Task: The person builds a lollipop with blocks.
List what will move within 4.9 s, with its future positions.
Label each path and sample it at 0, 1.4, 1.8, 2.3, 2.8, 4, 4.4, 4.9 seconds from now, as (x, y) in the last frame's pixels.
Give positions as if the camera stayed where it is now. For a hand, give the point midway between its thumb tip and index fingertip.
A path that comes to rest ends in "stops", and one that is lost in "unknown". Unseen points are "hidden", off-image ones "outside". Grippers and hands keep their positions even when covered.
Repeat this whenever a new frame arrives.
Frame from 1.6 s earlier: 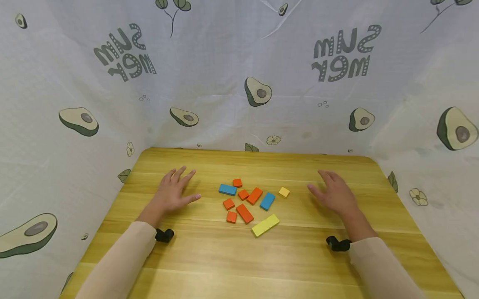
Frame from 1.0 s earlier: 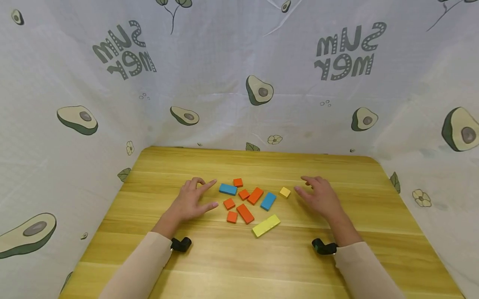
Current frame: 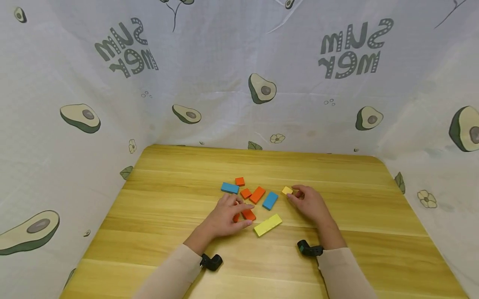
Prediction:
long yellow block: (268, 224) (268, 230) (264, 236) (257, 244) (250, 227) (249, 235) stops
small yellow square block: (287, 191) (287, 191) (287, 191) (288, 190) (288, 189) (255, 202) (249, 214) (248, 215)
orange rectangular block: (249, 214) (249, 214) (249, 214) (249, 214) (246, 204) stops
left hand: (262, 217) (280, 236) (277, 238) (269, 247) (261, 229) (260, 237) stops
right hand: (299, 192) (299, 195) (299, 194) (300, 194) (299, 192) (265, 208) (258, 218) (259, 219)

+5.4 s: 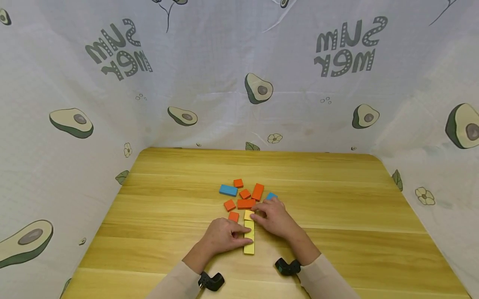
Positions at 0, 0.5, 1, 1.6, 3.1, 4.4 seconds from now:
right hand: (260, 217) (260, 217) (259, 218) (260, 218) (270, 204) (261, 210)

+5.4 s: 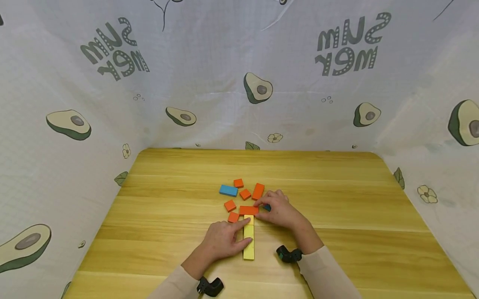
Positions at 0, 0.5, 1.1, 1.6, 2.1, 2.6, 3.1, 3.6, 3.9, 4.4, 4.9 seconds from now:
small orange square block: (234, 218) (234, 218) (234, 218) (233, 218) (234, 220) (236, 206) (243, 199) stops
left hand: (260, 232) (260, 232) (258, 228) (243, 219) (241, 222) (243, 210) (250, 203) stops

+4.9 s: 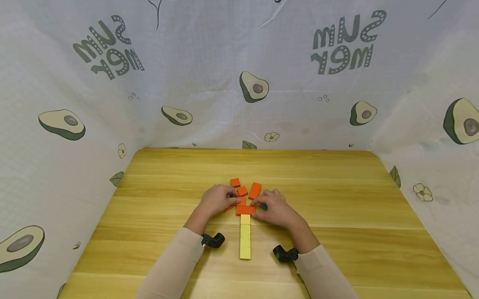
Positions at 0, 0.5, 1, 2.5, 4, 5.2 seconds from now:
small orange square block: (242, 191) (242, 191) (242, 191) (243, 189) (250, 199) (249, 201)
left hand: (249, 201) (252, 206) (256, 226) stops
right hand: (260, 214) (260, 214) (260, 214) (253, 189) (261, 202) (259, 202)

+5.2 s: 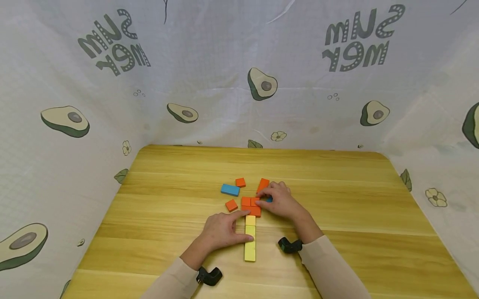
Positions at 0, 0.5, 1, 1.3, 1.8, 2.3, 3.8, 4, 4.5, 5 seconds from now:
small orange square block: (231, 205) (231, 205) (231, 205) (231, 205) (231, 205) (231, 205) (231, 205) (231, 203) (228, 183) (229, 179)
left hand: (261, 228) (261, 227) (261, 227) (261, 227) (261, 227) (261, 227) (251, 212) (239, 205) (235, 187) (236, 187)
right hand: (265, 203) (266, 202) (281, 196) (283, 204) (281, 208) (276, 202) stops

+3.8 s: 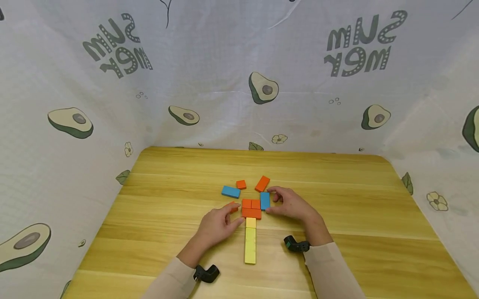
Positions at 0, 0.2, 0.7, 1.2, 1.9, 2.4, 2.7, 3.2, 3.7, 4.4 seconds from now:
small orange square block: (234, 208) (232, 206) (229, 185) (230, 182) stops
blue rectangular block: (231, 192) (231, 192) (231, 192) (232, 192) (230, 197) (230, 197) (235, 199) stops
left hand: (251, 214) (240, 208) (236, 190) (237, 189) (238, 192) (237, 196) (241, 199) (243, 202) stops

